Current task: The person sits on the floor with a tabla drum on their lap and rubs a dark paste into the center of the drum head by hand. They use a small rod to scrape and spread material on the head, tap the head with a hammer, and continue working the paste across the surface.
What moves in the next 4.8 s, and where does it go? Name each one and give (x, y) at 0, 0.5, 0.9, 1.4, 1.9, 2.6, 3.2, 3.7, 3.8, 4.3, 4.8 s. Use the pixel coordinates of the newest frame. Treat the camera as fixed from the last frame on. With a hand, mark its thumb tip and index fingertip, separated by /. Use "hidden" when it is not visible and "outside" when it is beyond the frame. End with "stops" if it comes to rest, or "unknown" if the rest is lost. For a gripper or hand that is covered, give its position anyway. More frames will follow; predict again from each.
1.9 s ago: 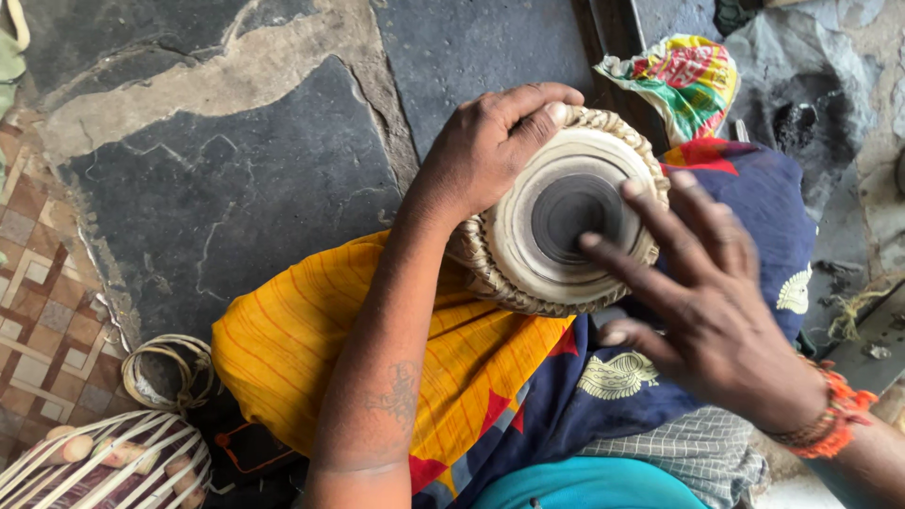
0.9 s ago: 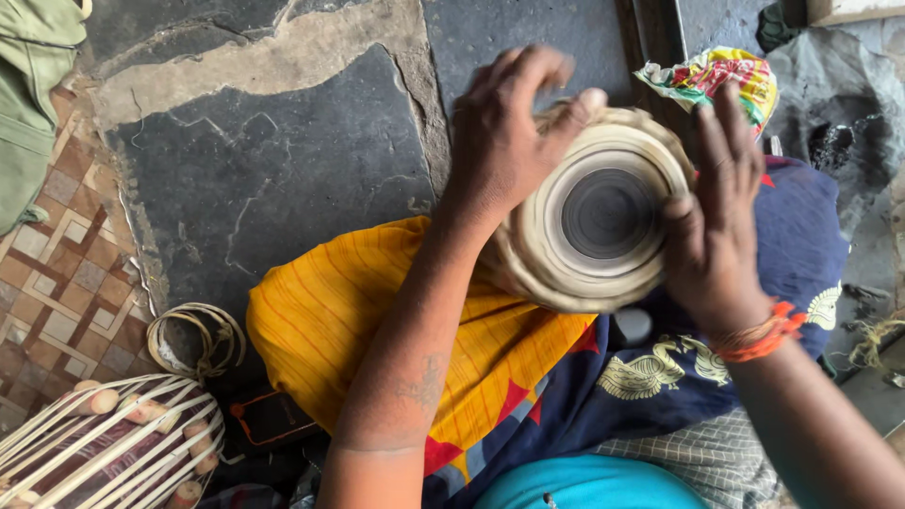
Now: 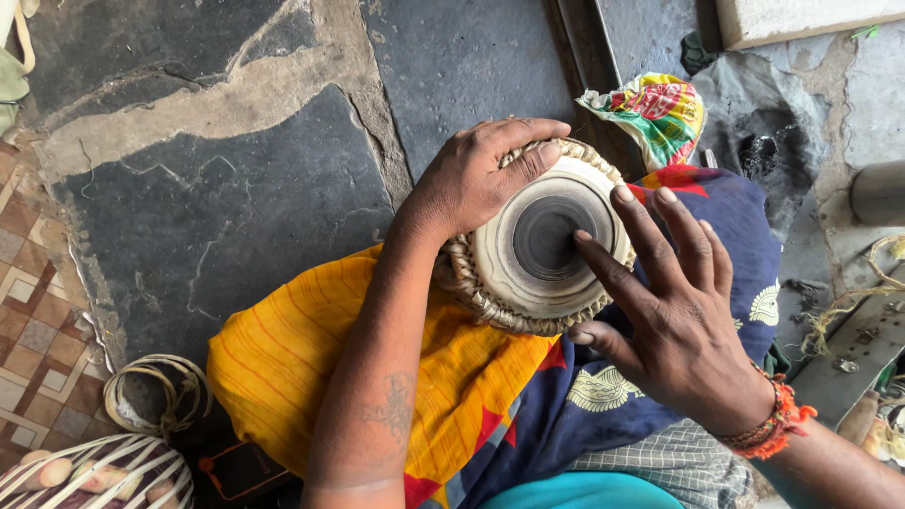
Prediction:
left hand: (556, 151)/(560, 128) (553, 135)/(557, 118) (543, 128)/(544, 123) (545, 130)/(546, 129) (546, 129)/(546, 126) (545, 131)/(546, 127) (548, 135)/(537, 101) (553, 139)/(560, 136) stops
right hand: (572, 330)/(583, 236) (557, 331)/(539, 247) (573, 321)/(560, 239) (564, 336)/(547, 250) (566, 305)/(559, 221) (561, 295)/(554, 223) (598, 236)/(625, 146) (568, 344)/(549, 265) (566, 337)/(549, 263) (561, 349)/(545, 269) (556, 309)/(552, 235)

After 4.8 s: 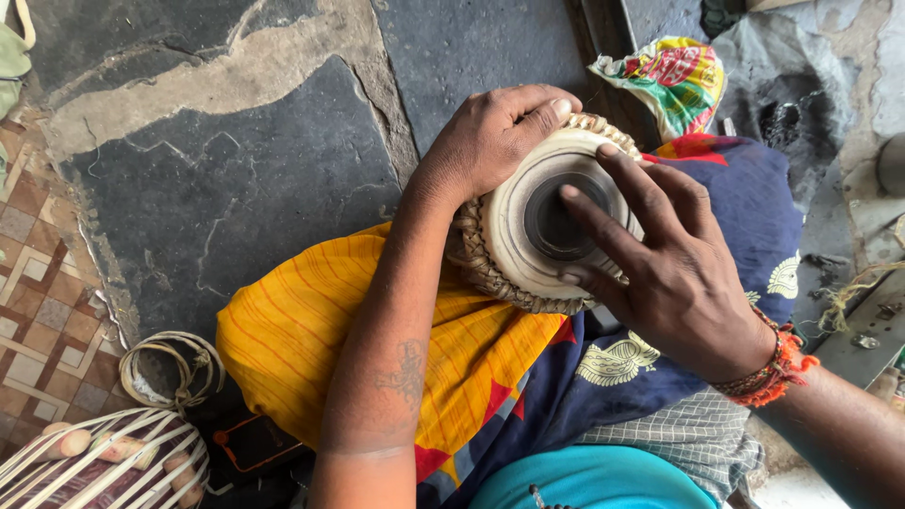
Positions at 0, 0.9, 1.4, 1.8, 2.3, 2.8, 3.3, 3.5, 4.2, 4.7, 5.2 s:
small tabla drum with black center: (559, 213) (563, 207) (562, 207) (563, 207) (557, 203) (571, 201) (570, 201) (570, 201) (558, 193) (566, 199) (566, 199)
left hand: (561, 105)/(569, 101) (556, 99)/(570, 98) (556, 96)/(570, 98) (558, 95)/(572, 95) (551, 93)/(564, 93) (567, 102)/(578, 77) (562, 105)/(575, 84) (560, 105)/(575, 85) (525, 101)/(505, 94) (557, 105)/(568, 84) (553, 106)/(566, 87)
right hand: (565, 280)/(561, 204) (578, 304)/(560, 222) (572, 316)/(558, 230) (565, 293)/(545, 219) (565, 282)/(568, 198) (606, 231)/(617, 149) (574, 298)/(557, 225) (572, 286)/(559, 213) (593, 223)/(607, 141) (575, 298)/(558, 219) (572, 271)/(564, 196)

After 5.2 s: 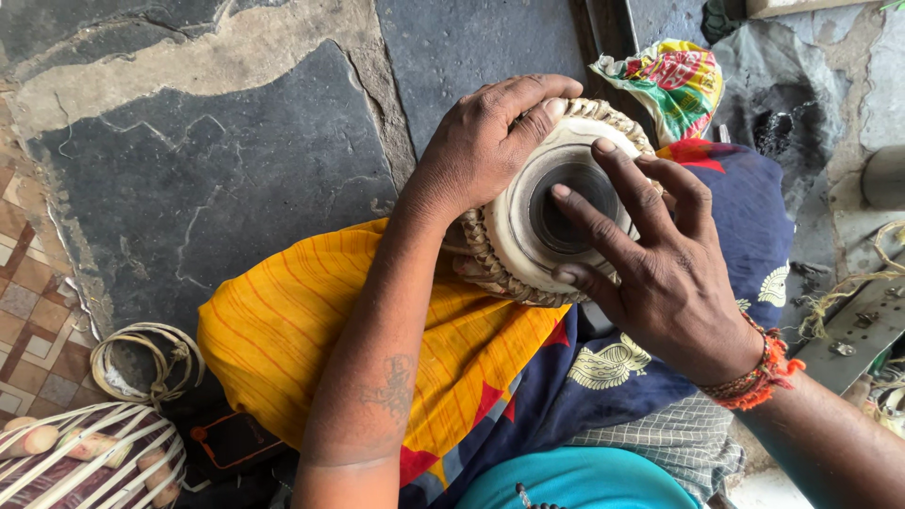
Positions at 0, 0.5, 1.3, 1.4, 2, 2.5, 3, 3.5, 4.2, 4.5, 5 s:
left hand: (554, 106)/(568, 87) (524, 100)/(503, 95) (547, 112)/(562, 85) (547, 112)/(561, 86) (530, 89)/(506, 53) (544, 107)/(556, 90) (541, 111)/(556, 91) (529, 96)/(508, 80) (549, 109)/(563, 99) (546, 113)/(562, 100) (530, 92)/(513, 67)
right hand: (567, 276)/(562, 199) (604, 251)/(614, 174) (557, 281)/(551, 203) (559, 278)/(554, 199) (594, 252)/(602, 180) (565, 312)/(547, 229) (566, 277)/(555, 201) (594, 273)/(595, 194) (562, 297)/(543, 226) (564, 281)/(558, 204) (596, 250)/(611, 172)

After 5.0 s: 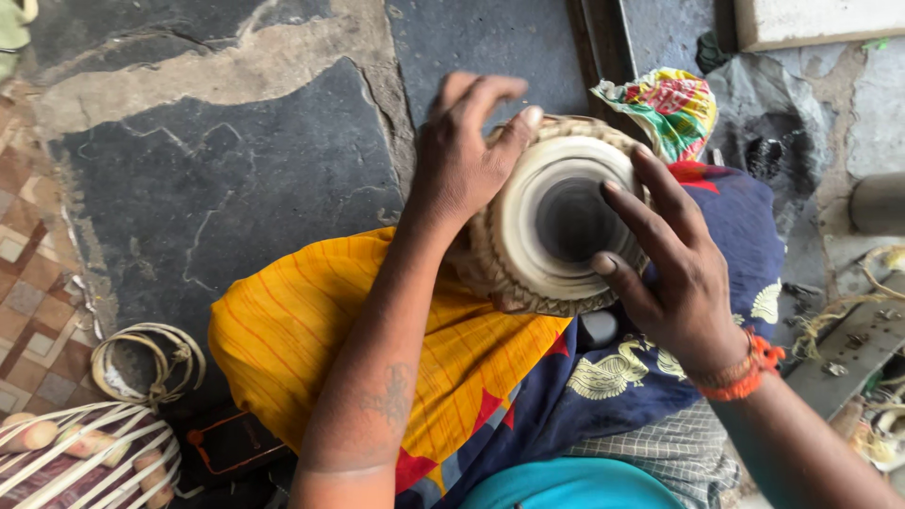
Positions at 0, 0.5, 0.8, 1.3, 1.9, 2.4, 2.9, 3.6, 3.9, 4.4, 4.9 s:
small tabla drum with black center: (566, 216) (562, 224) (562, 227) (553, 218) (563, 216) (561, 218) (560, 211) (561, 219) (562, 221) (530, 219) (507, 211)
left hand: (533, 113)/(518, 90) (550, 132)/(565, 120) (548, 134)/(566, 122) (534, 119)/(540, 114) (552, 133)/(561, 108) (552, 134)/(562, 110) (527, 123)/(496, 110) (554, 140)/(564, 113) (551, 138)/(559, 114) (498, 129)/(486, 125) (481, 106)/(472, 102)
right hand: (594, 264)/(609, 190) (561, 329)/(552, 246) (553, 307)/(552, 230) (581, 278)/(592, 205) (566, 319)/(559, 233) (562, 288)/(566, 213) (593, 278)/(601, 205) (550, 292)/(555, 212) (575, 277)/(583, 206) (803, 224)/(863, 183) (729, 276)/(781, 243)

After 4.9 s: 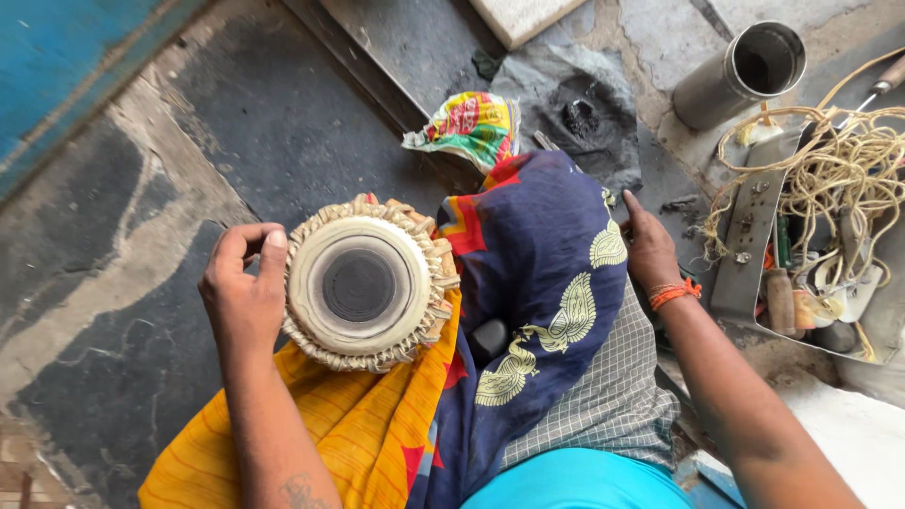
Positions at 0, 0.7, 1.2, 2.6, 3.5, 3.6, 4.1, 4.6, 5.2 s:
long metal scraper with wooden handle: hidden (491, 141) (606, 195) (604, 197) (617, 264) (621, 270) (625, 280) (622, 272) (624, 259)
small gray sharpening piece: (546, 143) hidden hidden (635, 197) (616, 226) (617, 230) hidden hidden hidden
left hand: (277, 229)/(273, 227) (547, 195)/(544, 183) (553, 250)/(537, 236) (568, 257)/(542, 245) (534, 277)/(531, 240) (535, 278)/(533, 240) (536, 287)/(538, 246) (530, 288)/(528, 245) (582, 309)/(553, 274)
right hand: (622, 222)/(642, 175) (577, 250)/(630, 164) (595, 217)/(570, 184) (629, 227)/(633, 199) (671, 233)/(643, 238) (680, 242)/(637, 238) (676, 261)/(652, 263) (680, 250)/(654, 256) (658, 256)/(650, 227)

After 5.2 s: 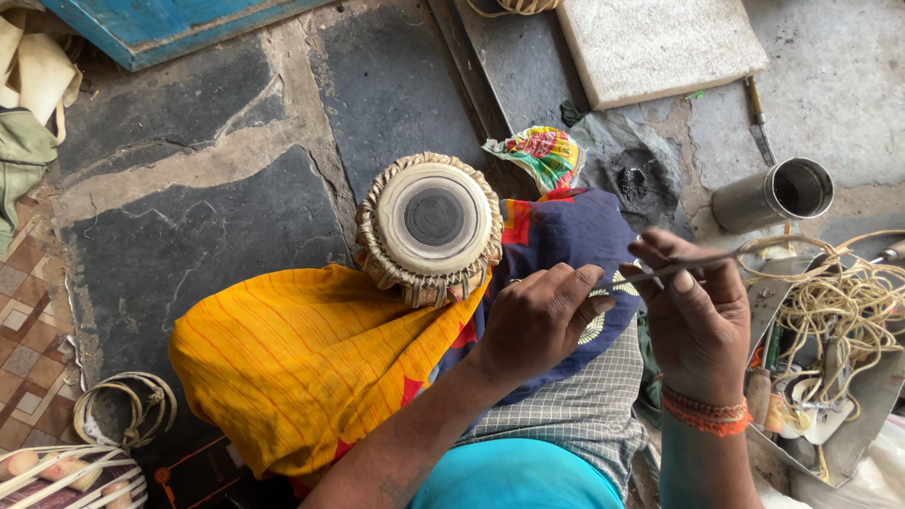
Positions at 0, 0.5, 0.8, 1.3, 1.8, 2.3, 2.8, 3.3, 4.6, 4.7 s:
small tabla drum with black center: (431, 223) (431, 223) (431, 223) (431, 223) (431, 223) (431, 223) (431, 223) (431, 223) (452, 234) (453, 232)
long metal scraper with wooden handle: (658, 271) (640, 258) (625, 247) (634, 268) (587, 265) (584, 271) (695, 243) (681, 279) (533, 239) (535, 238)
left hand: (610, 302)/(595, 269) (604, 294)/(589, 293) (598, 291)/(580, 283) (585, 300)/(582, 286) (577, 298)/(561, 302) (573, 311)/(562, 315) (621, 314)/(603, 271) (393, 163)/(392, 155) (428, 159)/(437, 158) (428, 158)/(436, 157)
right hand: (683, 283)/(684, 258) (638, 275)/(634, 278) (646, 274)/(622, 265) (650, 276)/(638, 266) (644, 245)/(627, 249) (671, 183)/(673, 165) (707, 230)/(701, 220) (690, 235)/(679, 233) (515, 247)/(475, 227) (516, 242)/(478, 224)

